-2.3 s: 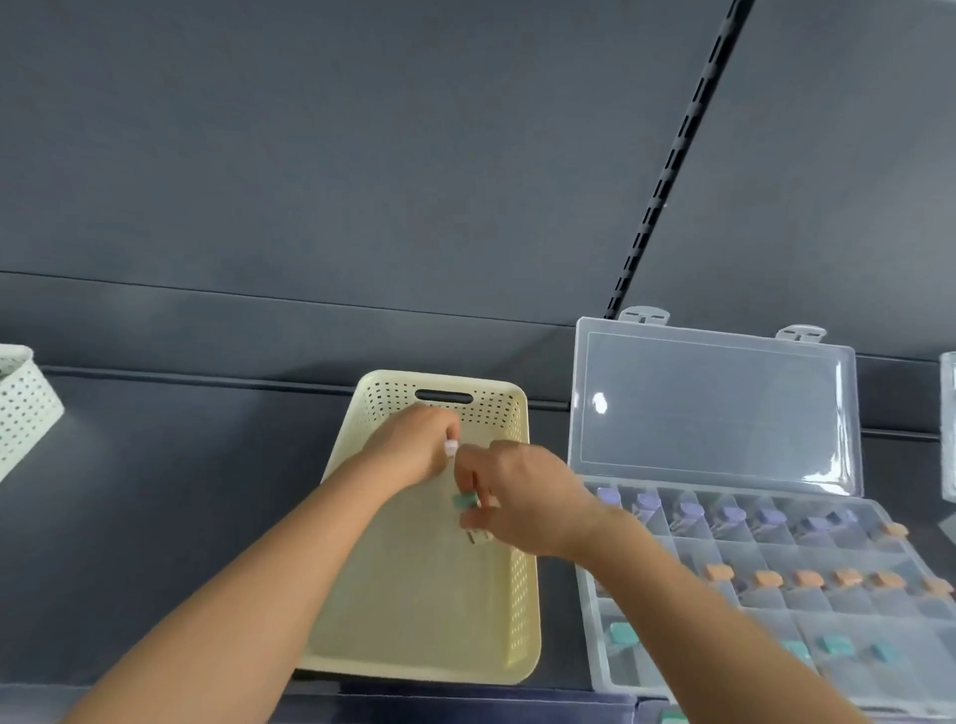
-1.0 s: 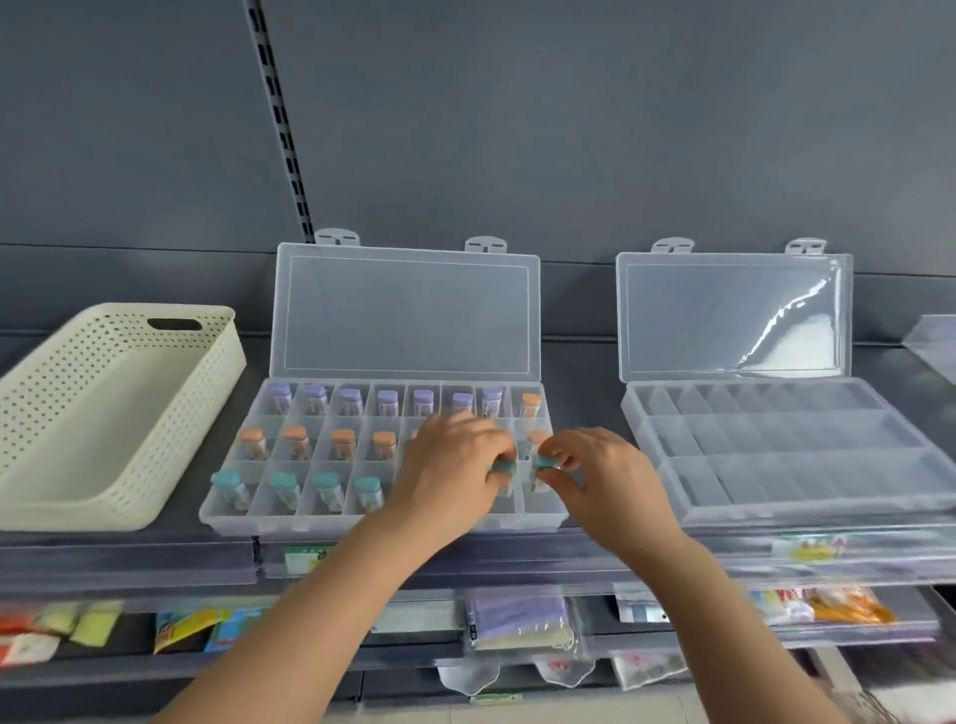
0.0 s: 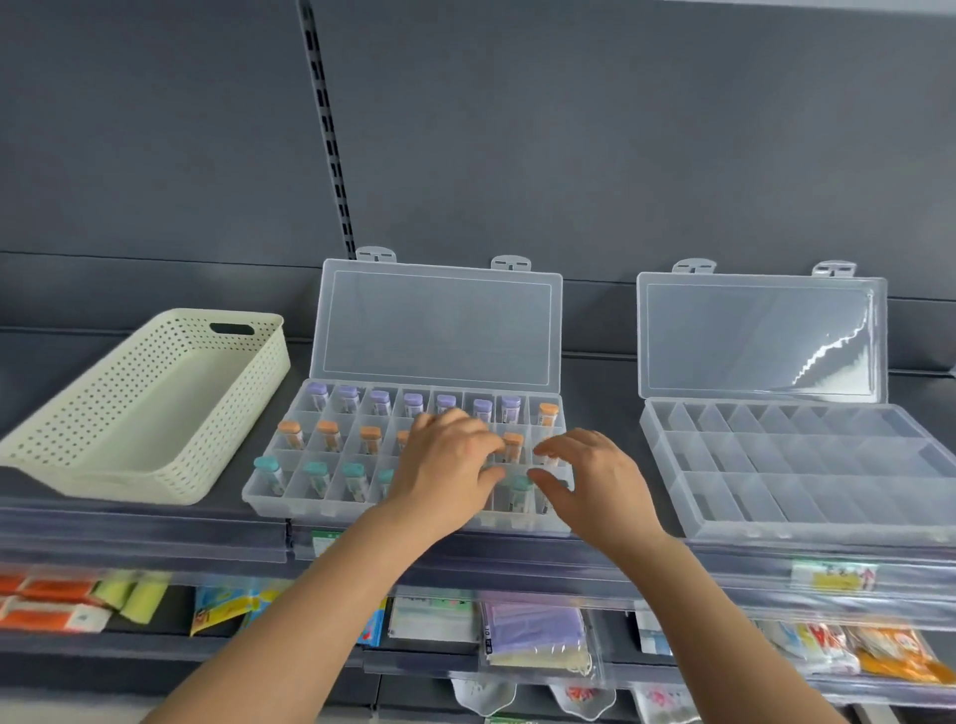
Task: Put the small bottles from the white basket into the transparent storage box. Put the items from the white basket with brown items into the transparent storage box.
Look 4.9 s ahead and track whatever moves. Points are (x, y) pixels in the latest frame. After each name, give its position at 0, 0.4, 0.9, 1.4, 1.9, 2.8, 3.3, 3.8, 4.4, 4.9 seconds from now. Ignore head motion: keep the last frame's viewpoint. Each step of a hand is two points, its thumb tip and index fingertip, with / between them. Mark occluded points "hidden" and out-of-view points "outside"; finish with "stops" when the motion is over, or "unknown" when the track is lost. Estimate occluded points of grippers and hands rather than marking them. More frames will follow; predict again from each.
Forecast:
white perforated basket of brown and green items: outside outside outside outside outside outside outside (81, 408) (353, 440) (542, 401)
green translucent pencil sharpener: hidden hidden hidden hidden hidden outside outside outside (217, 431) (461, 377)
green translucent pencil sharpener: hidden hidden hidden hidden hidden outside outside outside (294, 454) (521, 400)
green translucent pencil sharpener: hidden hidden hidden hidden hidden outside outside (11, 524) (336, 575) (568, 499)
left hand: (511, 459)/(508, 438) (305, 428)/(306, 410) outside outside outside outside outside outside (190, 380)/(231, 356) (433, 333)/(451, 342)
right hand: (529, 469)/(534, 452) (378, 428)/(375, 392) outside outside outside outside outside (28, 412)/(77, 382) (384, 476)/(415, 442) (620, 409)/(643, 378)

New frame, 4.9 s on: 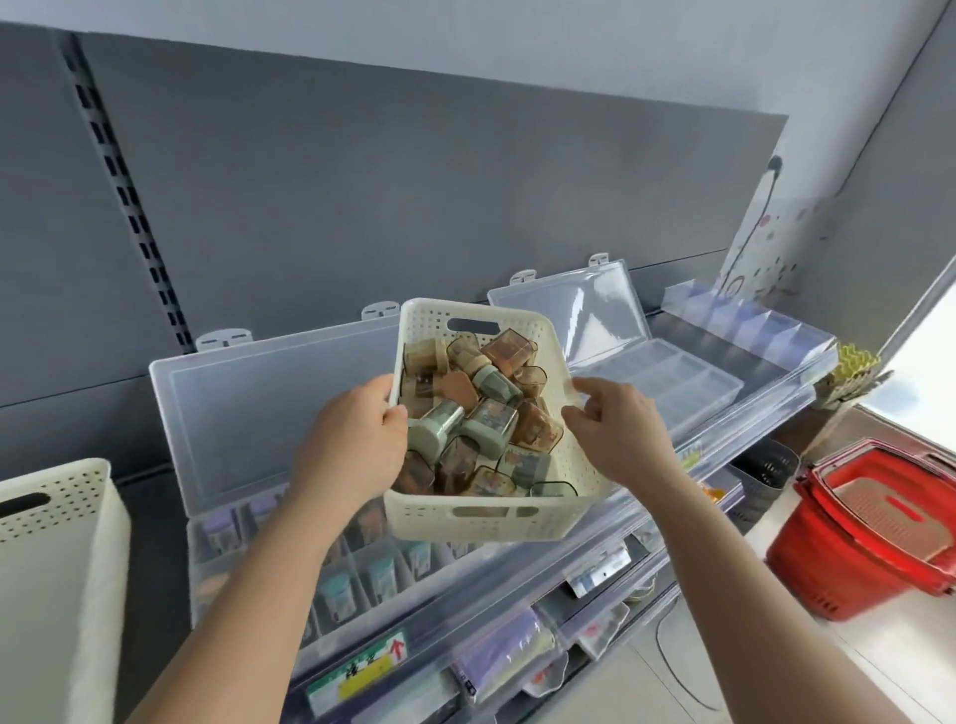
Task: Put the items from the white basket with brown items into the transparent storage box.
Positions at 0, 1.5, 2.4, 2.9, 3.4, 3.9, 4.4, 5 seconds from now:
white perforated basket of brown and green items: (485, 422) (596, 375) (560, 405) (559, 407) (557, 410) (554, 415) (563, 409) (563, 409)
transparent compartment storage box: (620, 361) (620, 361) (620, 361) (633, 371) (645, 366) (649, 365) (656, 357) (656, 357)
green translucent pencil sharpener: (435, 428) (584, 399) (549, 432) (548, 436) (539, 431) (538, 434) (535, 408) (532, 378)
green translucent pencil sharpener: (488, 427) (608, 384) (573, 412) (572, 417) (565, 417) (562, 423) (570, 419) (559, 372)
green translucent pencil sharpener: (554, 491) (659, 417) (623, 434) (621, 440) (614, 439) (608, 446) (611, 445) (615, 444)
left hand: (392, 396)/(406, 400) (549, 395)/(525, 368) (503, 428)/(477, 404) (503, 430)/(473, 411) (497, 422)/(476, 402) (505, 423)/(478, 405) (535, 424)/(522, 397) (539, 392)/(511, 347)
right hand: (570, 401)/(568, 371) (655, 344)/(640, 321) (620, 362)/(604, 358) (614, 365)/(592, 346) (604, 373)/(586, 354) (593, 382)/(579, 362) (585, 406)/(558, 394) (560, 389)/(534, 359)

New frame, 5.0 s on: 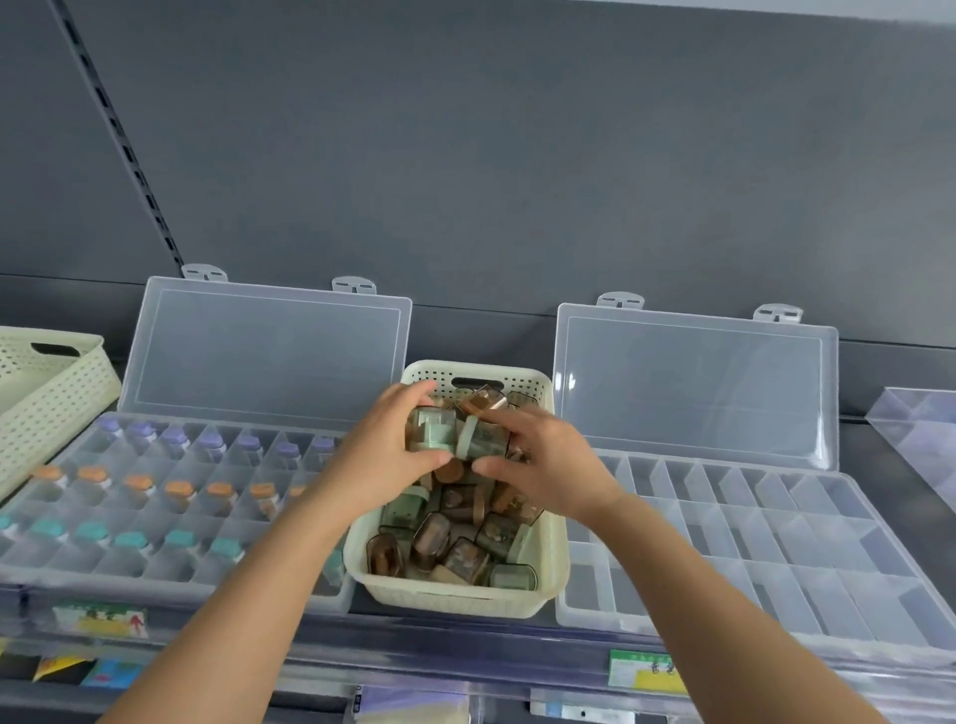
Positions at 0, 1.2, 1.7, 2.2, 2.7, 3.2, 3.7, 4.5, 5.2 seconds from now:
green translucent pencil sharpener: (432, 430) (583, 453) (581, 469) stops
green translucent pencil sharpener: (482, 439) (616, 463) (608, 470) stops
green translucent pencil sharpener: (405, 509) (405, 509) (405, 509) (405, 509) (405, 509) (456, 469) (515, 422) (674, 458) (673, 472)
green translucent pencil sharpener: hidden hidden hidden hidden (496, 443) (489, 441) (563, 410) (721, 462) (699, 475)
left hand: (450, 452)/(444, 379) (593, 462)/(590, 413) (602, 476)/(583, 453) (595, 444)/(589, 416) (451, 437)/(439, 424) (399, 486)/(411, 490) (522, 445)/(516, 391) (656, 457)/(673, 429) (665, 480)/(636, 460)
right hand: (472, 461)/(477, 407) (611, 474)/(603, 437) (599, 475)/(602, 461) (589, 461)/(586, 426) (479, 458)/(493, 420) (486, 458)/(486, 415) (560, 424)/(559, 385) (696, 472)/(704, 449) (671, 488)/(685, 458)

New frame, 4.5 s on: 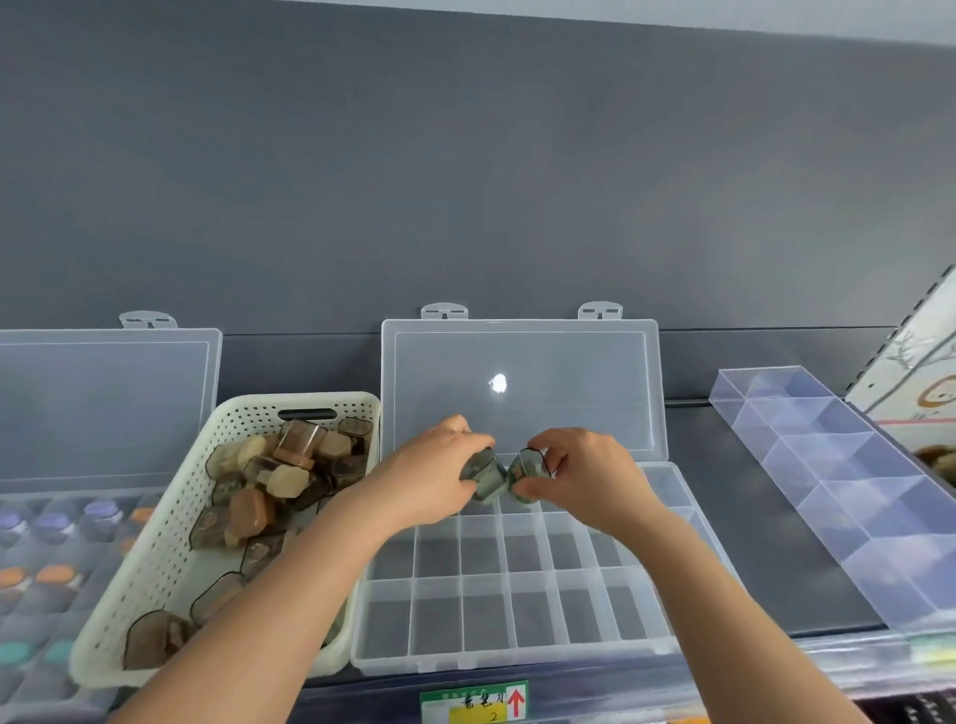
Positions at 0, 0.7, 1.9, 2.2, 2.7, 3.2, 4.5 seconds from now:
green translucent pencil sharpener: (527, 473) (519, 487) stops
green translucent pencil sharpener: (301, 637) (301, 637) (301, 637) (327, 619) (328, 578) (390, 448) (555, 486)
green translucent pencil sharpener: hidden hidden (304, 588) (310, 559) (325, 476) (445, 424) (598, 486)
left hand: (476, 473)/(497, 440) (494, 495)/(460, 479) (296, 614)/(268, 599) (327, 618)/(324, 604) (328, 587)/(371, 546) (403, 455)/(401, 410) (577, 493)/(560, 459)
right hand: (514, 484)/(527, 458) (499, 502)/(521, 467) (307, 584)/(323, 563) (306, 573)/(328, 546) (317, 504)/(330, 460) (433, 450)/(443, 396) (587, 492)/(578, 462)

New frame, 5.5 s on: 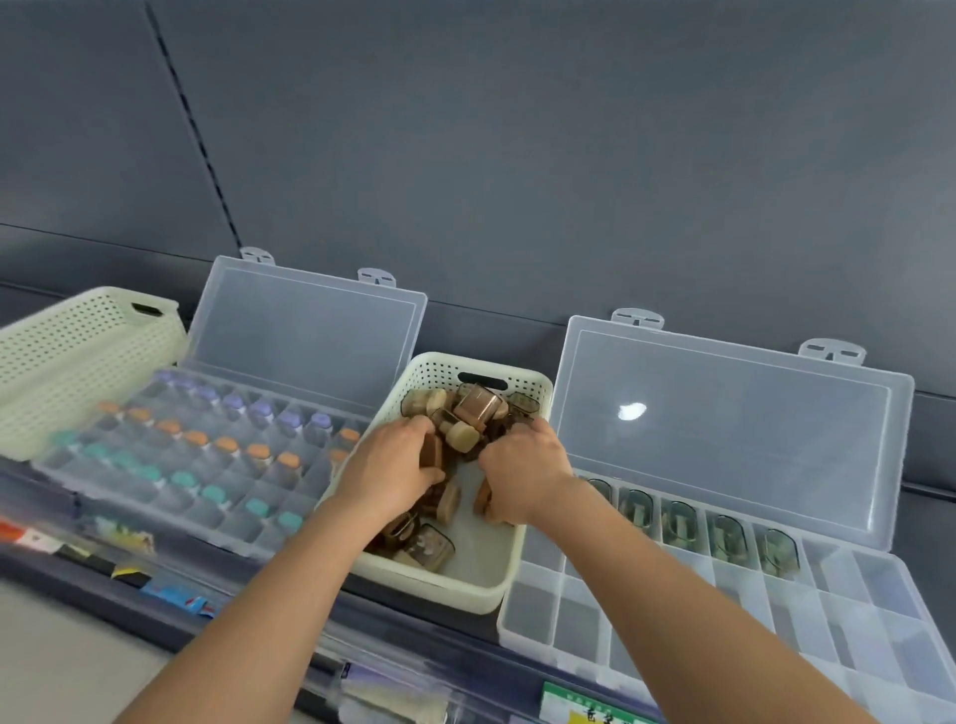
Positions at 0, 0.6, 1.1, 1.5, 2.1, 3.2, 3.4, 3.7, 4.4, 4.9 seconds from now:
brown translucent pencil sharpener: (430, 451) (481, 401) (687, 429) (844, 511) (840, 550) (830, 567) stops
brown translucent pencil sharpener: (487, 497) (535, 427) (752, 470) (920, 545) (897, 578) (884, 582) stops
brown translucent pencil sharpener: hidden hidden hidden hidden hidden hidden hidden (431, 492) (426, 483) (492, 460)
tan translucent pencil sharpener: hidden hidden hidden hidden hidden hidden hidden (450, 465) (456, 481) (549, 458)
left hand: (446, 469)/(438, 435) (479, 431)/(499, 370) (694, 422)/(715, 400) (871, 541)/(872, 493) (866, 583)/(868, 531) (598, 439)/(612, 421) (472, 453)/(483, 454) (446, 522)/(420, 487) (433, 485)/(427, 453) (519, 485)/(527, 424)
right hand: (486, 488)/(494, 474) (515, 446)/(519, 404) (737, 481)/(751, 424) (902, 555)/(915, 540) (892, 586)/(872, 540) (645, 473)/(639, 452) (539, 470)/(529, 455) (459, 469)/(450, 458) (455, 504)/(453, 454) (527, 477)/(551, 430)

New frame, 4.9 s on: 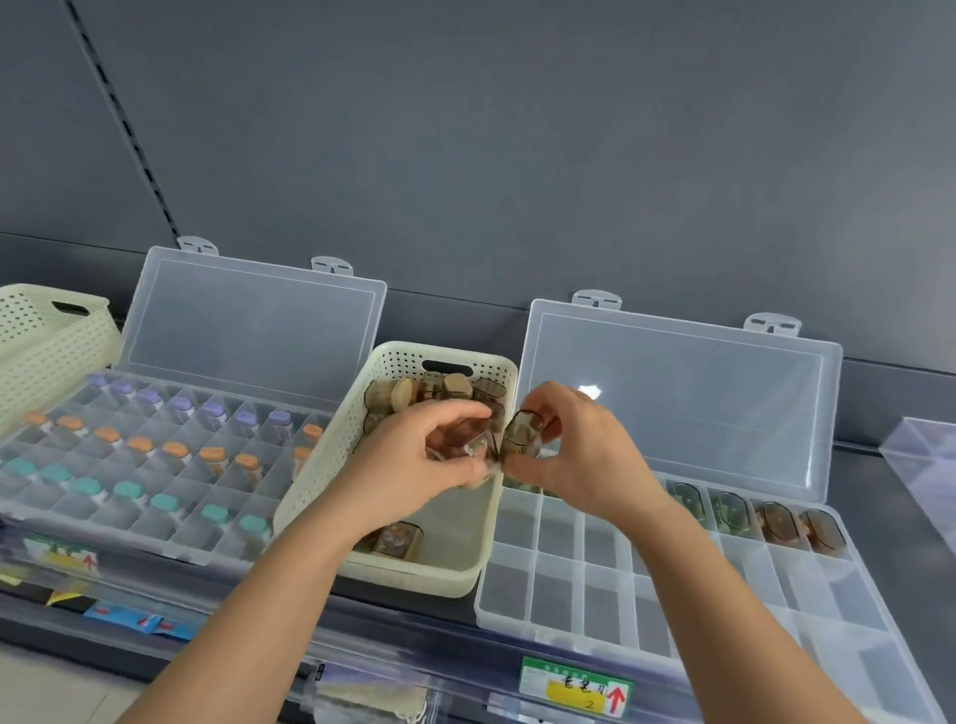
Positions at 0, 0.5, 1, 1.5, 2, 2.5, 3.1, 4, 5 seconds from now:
brown translucent pencil sharpener: (466, 445) (524, 499) (520, 517) (515, 524) stops
tan translucent pencil sharpener: (521, 440) (577, 511) (567, 526) (562, 525) stops
brown translucent pencil sharpener: hidden hidden hidden hidden (366, 514) (379, 450) (505, 432) (608, 536) hidden
tan translucent pencil sharpener: (397, 542) (397, 542) (397, 542) (397, 542) (396, 531) (404, 541) (561, 458) (653, 553) hidden
tan translucent pencil sharpener: hidden (373, 452) (373, 452) (373, 452) (373, 452) (373, 452) (373, 452) (373, 452) (393, 452)
left hand: (492, 468)/(498, 408) (562, 550)/(537, 473) (551, 536)/(536, 483) (441, 449)/(454, 434) (370, 511)/(378, 482) (388, 460)/(392, 399) (511, 444)/(521, 386) (637, 547)/(638, 512) (374, 449)/(400, 426)
right hand: (501, 461)/(521, 413) (554, 529)/(562, 493) (542, 534)/(551, 496) (461, 483)/(466, 451) (386, 543)/(394, 517) (405, 545)/(394, 510) (577, 480)/(558, 423) (646, 562)/(647, 514) (475, 429)/(457, 412)

